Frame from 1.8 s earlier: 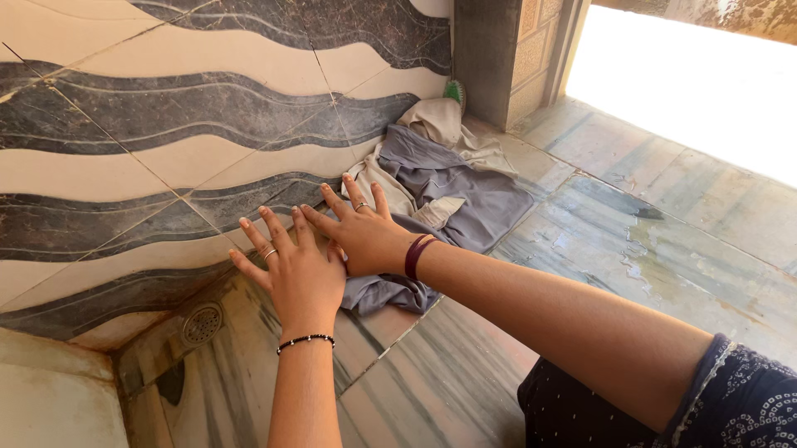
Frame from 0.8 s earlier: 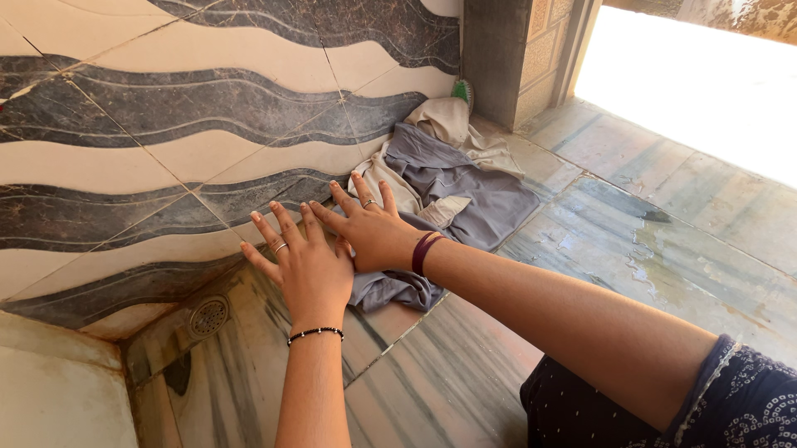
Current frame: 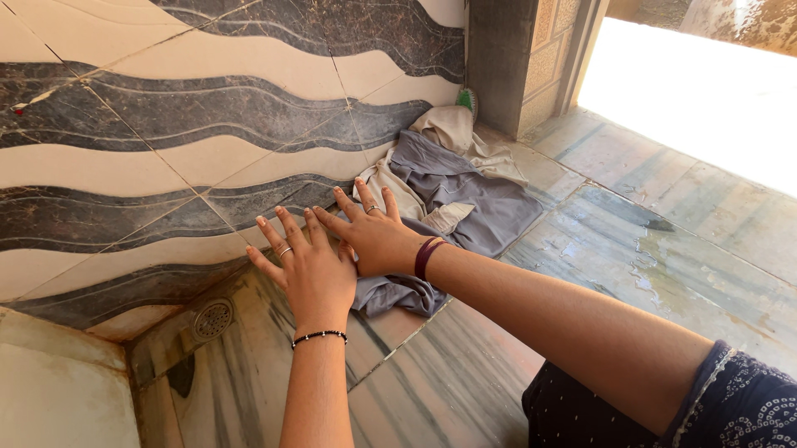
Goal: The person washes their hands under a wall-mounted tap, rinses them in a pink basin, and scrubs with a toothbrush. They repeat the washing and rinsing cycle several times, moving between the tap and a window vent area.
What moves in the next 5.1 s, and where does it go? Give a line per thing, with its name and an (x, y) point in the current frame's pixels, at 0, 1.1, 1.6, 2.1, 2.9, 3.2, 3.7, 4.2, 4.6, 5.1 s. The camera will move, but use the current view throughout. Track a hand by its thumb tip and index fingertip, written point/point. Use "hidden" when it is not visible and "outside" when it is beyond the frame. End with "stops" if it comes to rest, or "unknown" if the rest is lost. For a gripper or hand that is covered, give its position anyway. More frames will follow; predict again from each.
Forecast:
left hand: (345, 244)/(305, 210) (339, 246)/(300, 211) (341, 244)/(300, 210) (331, 249)/(291, 211) (309, 241)/(259, 200) (312, 197)/(267, 164) (312, 183)/(286, 166) (345, 196)/(330, 182) (370, 182)/(357, 168) (355, 115)/(345, 102)
right hand: (347, 257)/(314, 212) (346, 260)/(310, 212) (348, 261)/(312, 212) (338, 261)/(302, 210) (319, 252)/(272, 199) (324, 221)/(278, 165) (317, 202)/(292, 166) (346, 210)/(333, 181) (368, 193)/(360, 164) (355, 134)/(349, 94)

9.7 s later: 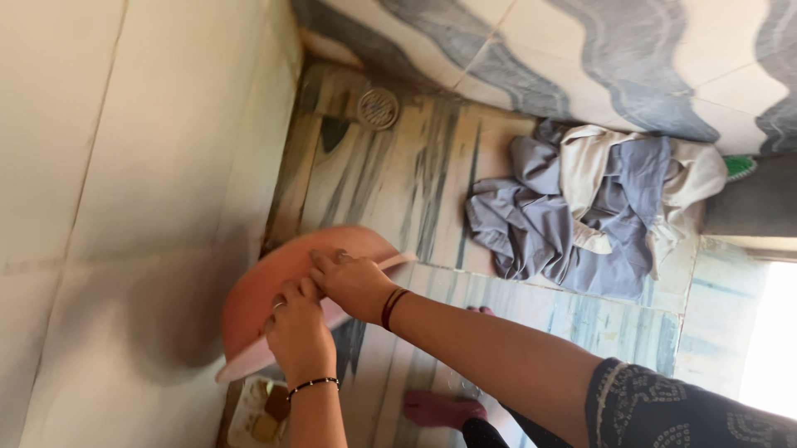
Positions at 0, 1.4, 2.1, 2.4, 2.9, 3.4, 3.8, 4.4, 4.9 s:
pink plastic basin: (305, 292) (540, 176) (666, 201) stops
left hand: (302, 305)/(303, 295) (591, 184)/(606, 149) outside unknown
right hand: (336, 291)/(320, 272) (593, 192)/(613, 173) outside unknown

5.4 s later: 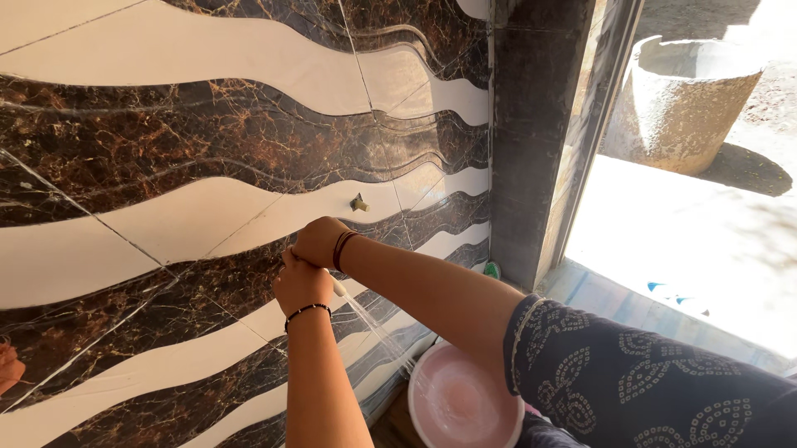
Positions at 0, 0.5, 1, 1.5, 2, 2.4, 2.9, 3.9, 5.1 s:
cream plastic tap: (334, 284) (332, 283) (326, 276) (332, 288) (330, 288) (328, 287) (328, 285) (325, 272) (341, 236)
left hand: (314, 263)/(301, 255) (311, 266)/(301, 258) (306, 265)/(294, 257) (310, 271)/(283, 256) (303, 280)/(287, 262) (303, 281)/(286, 265) (308, 272)/(297, 266) (284, 252)/(279, 259) (320, 178)/(278, 157)
right hand: (307, 255)/(316, 256) (304, 256)/(313, 257) (303, 256)/(302, 256) (296, 263)/(289, 256) (303, 273)/(307, 272) (306, 271)/(310, 271) (312, 268)/(307, 264) (290, 256)/(283, 248) (330, 196)/(284, 156)

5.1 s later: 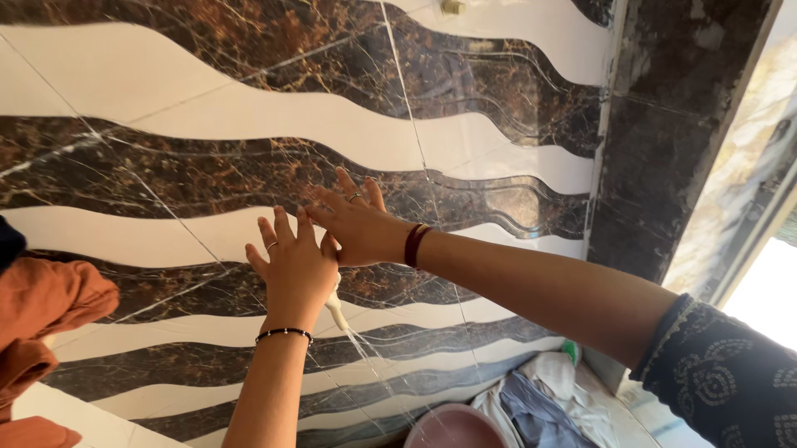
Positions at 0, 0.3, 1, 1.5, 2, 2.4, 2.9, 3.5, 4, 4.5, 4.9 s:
left hand: (327, 237)/(302, 210) (326, 207)/(305, 186) (468, 122)/(452, 99) (546, 66)/(534, 45) (630, 26)/outside outside outside outside outside outside outside
right hand: (332, 254)/(306, 211) (331, 220)/(309, 183) (461, 138)/(448, 91) (535, 84)/(533, 37) (616, 46)/outside outside outside outside outside outside outside

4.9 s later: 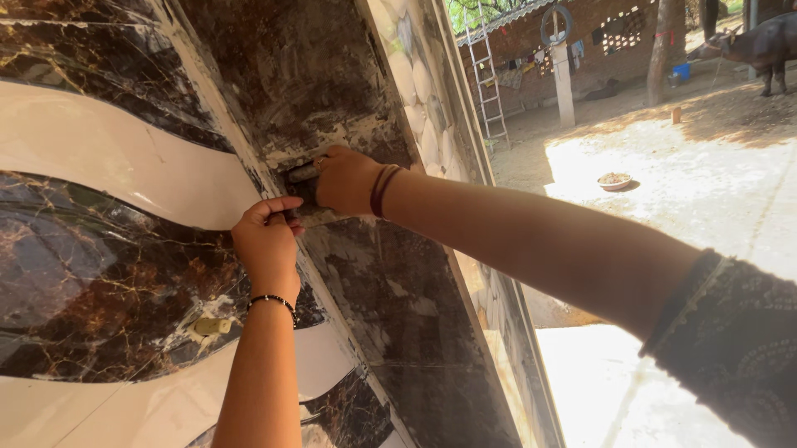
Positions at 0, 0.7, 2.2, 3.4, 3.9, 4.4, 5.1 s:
small dark brown piece: (286, 218) (310, 193) (272, 211) (278, 265) (352, 323) (548, 213) (603, 216)
left hand: (280, 212)/(299, 203) (331, 189)/(325, 187) (262, 219)/(263, 205) (287, 261)/(286, 241) (344, 332)/(327, 289) (493, 237)/(480, 221) (602, 225)/(596, 230)
right hand: (343, 204)/(345, 200) (319, 175)/(309, 183) (329, 177)/(334, 187) (301, 276)/(256, 254) (366, 328)/(342, 313) (534, 225)/(526, 222) (597, 223)/(604, 207)

